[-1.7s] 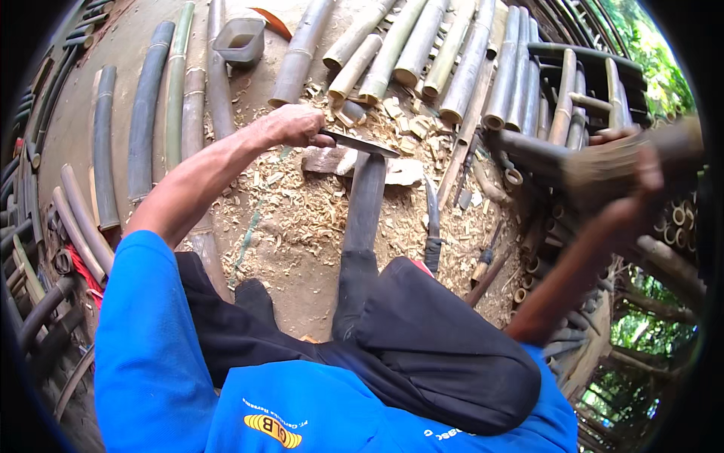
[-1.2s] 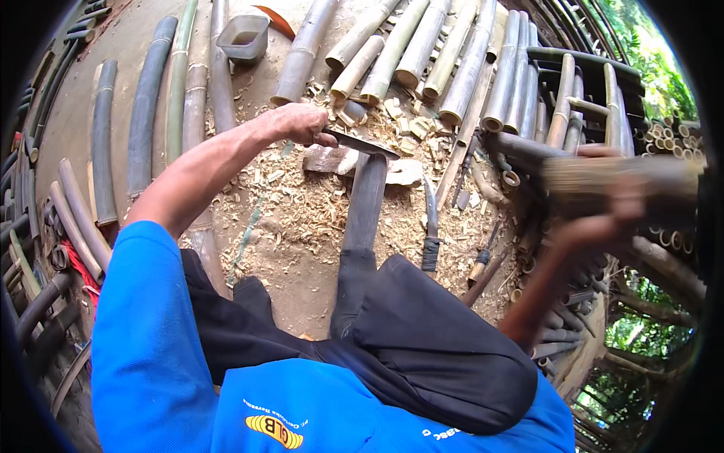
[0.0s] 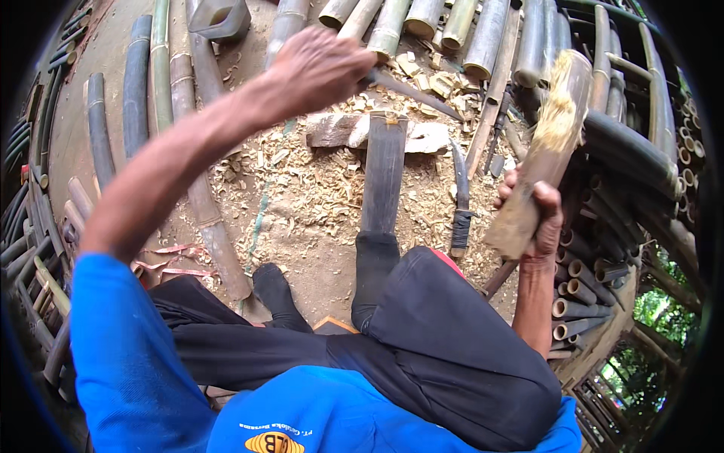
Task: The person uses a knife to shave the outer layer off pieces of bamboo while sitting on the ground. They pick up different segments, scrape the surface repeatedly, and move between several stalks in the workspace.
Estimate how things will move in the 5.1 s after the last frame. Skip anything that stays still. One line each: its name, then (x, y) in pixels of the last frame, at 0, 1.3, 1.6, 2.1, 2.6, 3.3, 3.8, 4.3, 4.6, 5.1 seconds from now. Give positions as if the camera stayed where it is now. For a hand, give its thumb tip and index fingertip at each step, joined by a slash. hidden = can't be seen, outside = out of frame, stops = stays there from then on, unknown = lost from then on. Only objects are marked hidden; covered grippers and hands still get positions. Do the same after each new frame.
straight knife with dark wrapped handle: (390, 83) (334, 167) (335, 167) (330, 160) (329, 158) (330, 154) (337, 153) (331, 149) (329, 149) (332, 141)
frayed wooden club: (545, 153) (361, 280) (364, 271) (408, 261) (390, 242) (417, 168) (411, 198) (401, 274) (390, 271) (364, 272)
left hand: (352, 78)/(339, 71) (303, 173)/(300, 165) (303, 170)/(299, 166) (295, 160)/(299, 159) (295, 156)/(294, 158) (300, 160)/(298, 163) (302, 148)/(303, 149) (298, 144)/(296, 150) (294, 149)/(292, 151) (318, 149)/(313, 144)
right hand: (541, 184)/(518, 164) (434, 256)/(416, 231) (439, 257)/(421, 227) (448, 199)/(442, 192) (439, 206)/(433, 197) (462, 172)/(462, 160) (459, 165)/(457, 151) (442, 199)/(436, 190) (436, 200)/(430, 190) (428, 242)/(419, 222)

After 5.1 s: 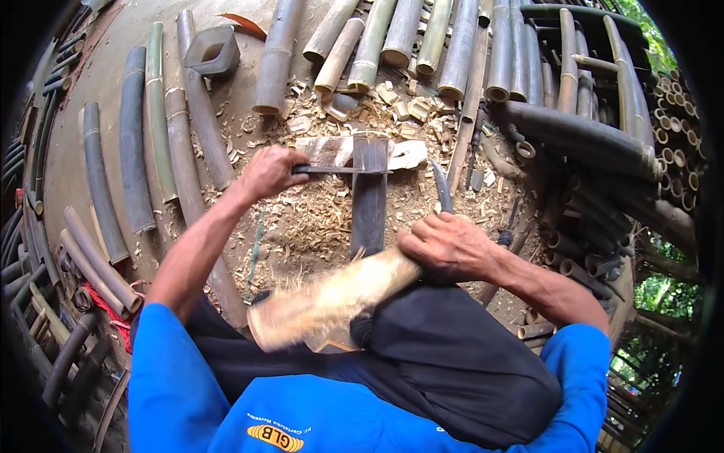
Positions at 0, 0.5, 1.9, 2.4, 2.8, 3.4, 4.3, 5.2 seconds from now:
straight knife with dark wrapped handle: (321, 170) (334, 135) (334, 138) (332, 138) (330, 140) (318, 148) (322, 186) (324, 174)
frayed wooden club: (360, 289) (476, 122) (525, 76) (391, 125) (408, 102) (382, 111) (408, 129) (398, 181)
left hand: (308, 178)/(303, 174) (330, 140)/(295, 142) (326, 147)/(301, 143) (327, 144)/(297, 139) (327, 151)/(290, 146) (312, 155)/(290, 170) (305, 194)/(297, 182) (298, 175)/(294, 175)
right hand: (418, 256)/(407, 238) (461, 197)/(476, 153) (467, 137)/(505, 99) (409, 181)/(425, 162) (407, 162)/(423, 131) (392, 168)/(411, 129) (422, 195)/(435, 150) (438, 167)/(439, 153)

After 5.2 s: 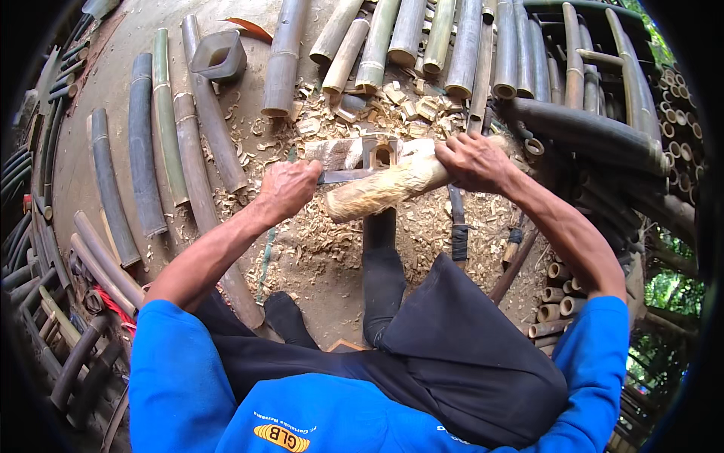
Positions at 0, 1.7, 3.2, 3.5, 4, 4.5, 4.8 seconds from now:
straight knife with dark wrapped handle: (334, 177) (318, 150) (338, 154) (337, 193) (315, 177) (339, 177) (284, 145)
frayed wooden club: (407, 181) (403, 137) (480, 180) (467, 189) (398, 197) (402, 251) (411, 224)
left hand: (308, 178)/(304, 178) (313, 156)/(286, 154) (339, 160)/(305, 159) (319, 196)/(313, 181) (294, 177)/(287, 175) (317, 180)/(310, 176) (288, 170)/(286, 174)
right hand: (446, 167)/(447, 153) (426, 187)/(430, 149) (464, 222)/(483, 190) (465, 234)/(472, 201) (429, 188)/(419, 164) (429, 219)/(422, 202) (448, 216)/(446, 193)

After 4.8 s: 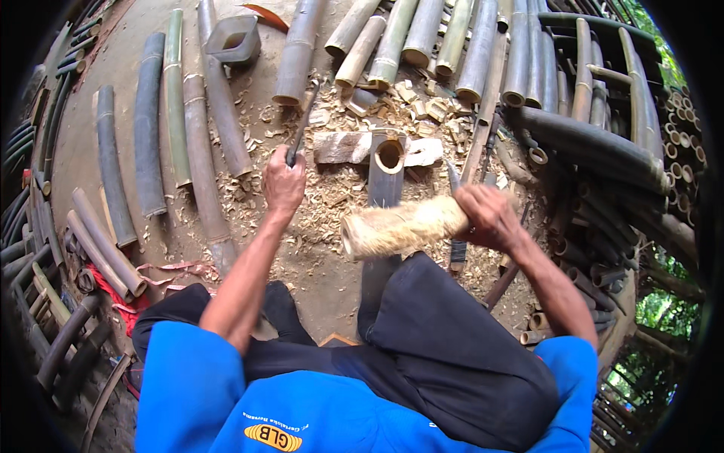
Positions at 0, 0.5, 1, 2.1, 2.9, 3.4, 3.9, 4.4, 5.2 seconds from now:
straight knife with dark wrapped handle: (300, 130) (270, 160) (269, 169) stops
frayed wooden club: (421, 221) (438, 224) (510, 226) stops
broad curved knife with wrapped wooden handle: (515, 250) (515, 250) (515, 250) (518, 233) (497, 186) (418, 188) (455, 162) (453, 160) (353, 219)
left hand: (301, 156)/(299, 159) (286, 190)/(255, 171) (372, 200)/(366, 203) (291, 206)/(291, 207) (376, 204)/(376, 199) (427, 244)/(459, 207) (456, 166)/(484, 133) (468, 172)/(452, 115) (331, 244)/(323, 223)
right hand: (457, 217)/(458, 194) (441, 255)/(461, 240) (499, 285)/(500, 283) (516, 231)/(522, 230) (493, 181)/(482, 170) (411, 218)/(420, 200) (436, 166)/(440, 147) (450, 164)/(443, 151) (382, 189)/(366, 203)

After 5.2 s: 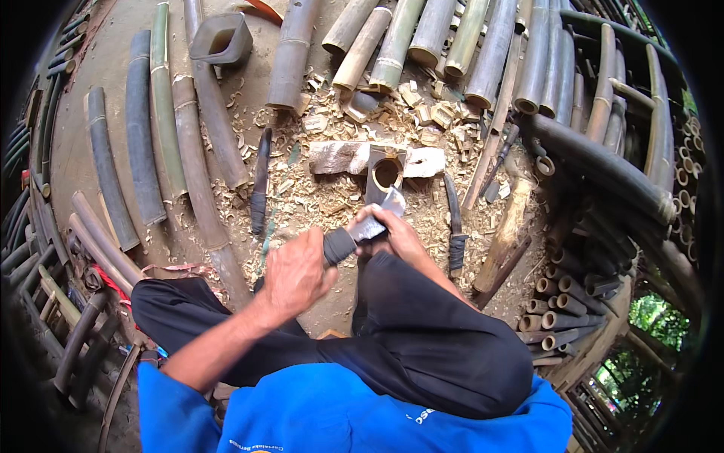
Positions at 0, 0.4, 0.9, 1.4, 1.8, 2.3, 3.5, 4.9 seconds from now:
broad curved knife with wrapped wooden handle: (345, 241) (353, 230) (342, 209) (382, 251) (335, 209) (333, 198) (353, 184) (345, 205)
left hand: (324, 266)/(316, 247) (317, 244)/(317, 230) (310, 205)/(314, 194) (391, 277)/(375, 258) (326, 239)/(312, 227) (313, 223)/(299, 208) (326, 192)/(320, 182) (307, 210)/(306, 199)
right hand: (376, 206)/(359, 220) (379, 204)/(361, 214) (372, 198)/(350, 201) (391, 211)/(384, 226) (361, 183)/(349, 190) (369, 174)/(354, 178) (381, 169)/(366, 170) (378, 194)/(355, 198)

